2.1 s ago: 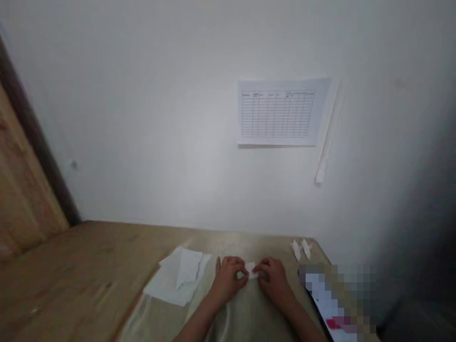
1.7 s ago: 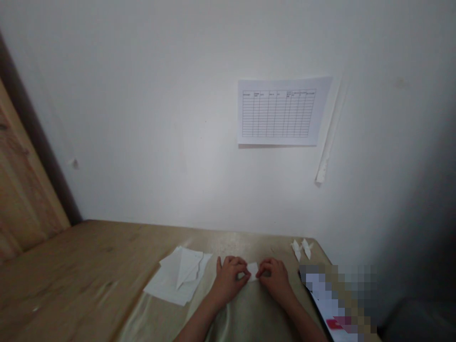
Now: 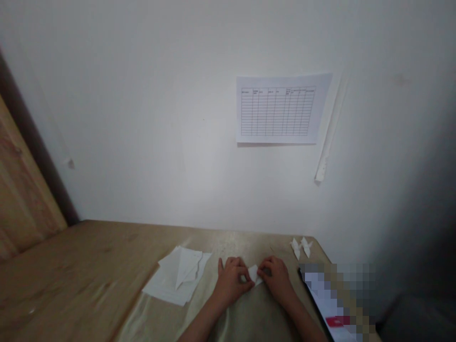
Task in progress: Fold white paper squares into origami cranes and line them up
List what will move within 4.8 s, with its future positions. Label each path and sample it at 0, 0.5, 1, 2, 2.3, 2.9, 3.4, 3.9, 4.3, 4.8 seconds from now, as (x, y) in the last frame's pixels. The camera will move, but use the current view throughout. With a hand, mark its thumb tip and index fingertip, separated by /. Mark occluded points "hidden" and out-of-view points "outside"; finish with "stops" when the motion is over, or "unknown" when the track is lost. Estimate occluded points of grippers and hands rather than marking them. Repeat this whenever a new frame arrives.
left hand: (254, 286)/(251, 284) (254, 285)/(251, 281) (253, 284)/(252, 281) (254, 286)/(256, 281) (255, 287)/(256, 283) (254, 288)/(257, 276) (254, 287)/(255, 272) stops
right hand: (260, 272)/(258, 272) (261, 272)/(260, 271) (260, 271)/(260, 271) (260, 270)/(260, 270) (261, 271)/(260, 269) (259, 273)/(259, 270) (256, 281)/(259, 271) (260, 271)/(260, 269) (263, 267)/(262, 267) (259, 273)/(261, 269)

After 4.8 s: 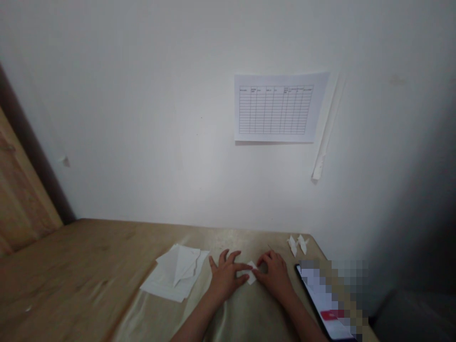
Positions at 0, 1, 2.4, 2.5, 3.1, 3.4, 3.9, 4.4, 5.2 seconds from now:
right hand: (256, 270)/(258, 266) (257, 270)/(255, 264) (258, 266)/(256, 263) (258, 267)/(256, 261) (255, 271)/(253, 270) (254, 278)/(252, 278) (254, 279)/(253, 279) (257, 267)/(255, 264) (256, 275)/(252, 272)

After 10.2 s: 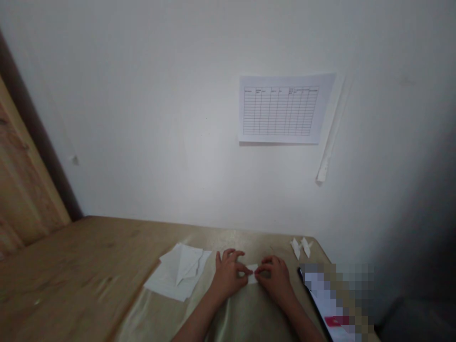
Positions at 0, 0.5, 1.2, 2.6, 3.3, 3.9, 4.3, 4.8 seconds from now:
left hand: (248, 279)/(252, 275) (253, 278)/(255, 272) (245, 278)/(250, 268) (245, 273)/(250, 272) (244, 271)/(248, 270) (246, 278)/(247, 270) (248, 288)/(247, 269) (249, 288)/(246, 270)

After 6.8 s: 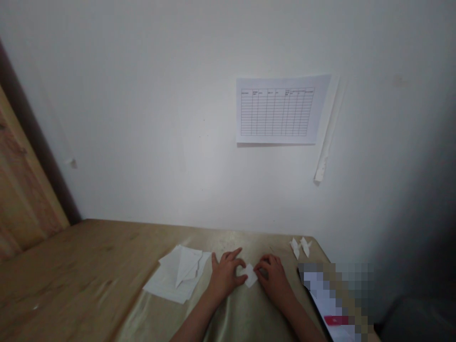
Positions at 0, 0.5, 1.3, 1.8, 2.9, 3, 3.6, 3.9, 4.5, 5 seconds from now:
small folded white paper: (249, 276) (249, 275) (249, 274) (250, 279) (255, 271) (259, 263) (255, 274) (257, 275) stops
left hand: (245, 279)/(246, 270) (247, 289)/(246, 271) (246, 279)/(245, 271) (244, 277)/(247, 269) (246, 273)/(248, 262) (245, 272)/(247, 259) (244, 273)/(247, 268) (249, 279)/(253, 275) (249, 279)/(252, 274) (251, 286)/(252, 277)
right hand: (259, 271)/(255, 270) (257, 270)/(255, 269) (255, 283)/(254, 271) (257, 281)/(254, 272) (259, 267)/(260, 268) (262, 264)/(263, 265) (258, 272)/(256, 276) (261, 273)/(256, 273) (259, 276)/(256, 276) (269, 275)/(256, 276)

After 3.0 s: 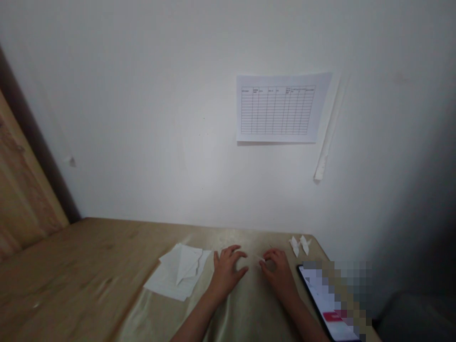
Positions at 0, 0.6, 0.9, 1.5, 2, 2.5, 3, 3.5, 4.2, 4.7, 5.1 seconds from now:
small folded white paper: (259, 260) (255, 272) stops
left hand: (245, 269)/(246, 257) (244, 270)/(247, 266) (249, 277)/(253, 273) (249, 276)/(252, 272) (251, 283)/(252, 275) (249, 279)/(254, 272) (253, 288)/(254, 269) stops
right hand: (262, 261)/(263, 262) (257, 269)/(255, 274) (261, 270)/(256, 271) (259, 273)/(255, 274) (269, 273)/(256, 273) (264, 276)/(257, 275) (262, 277)/(258, 274) (263, 273)/(262, 274) stops

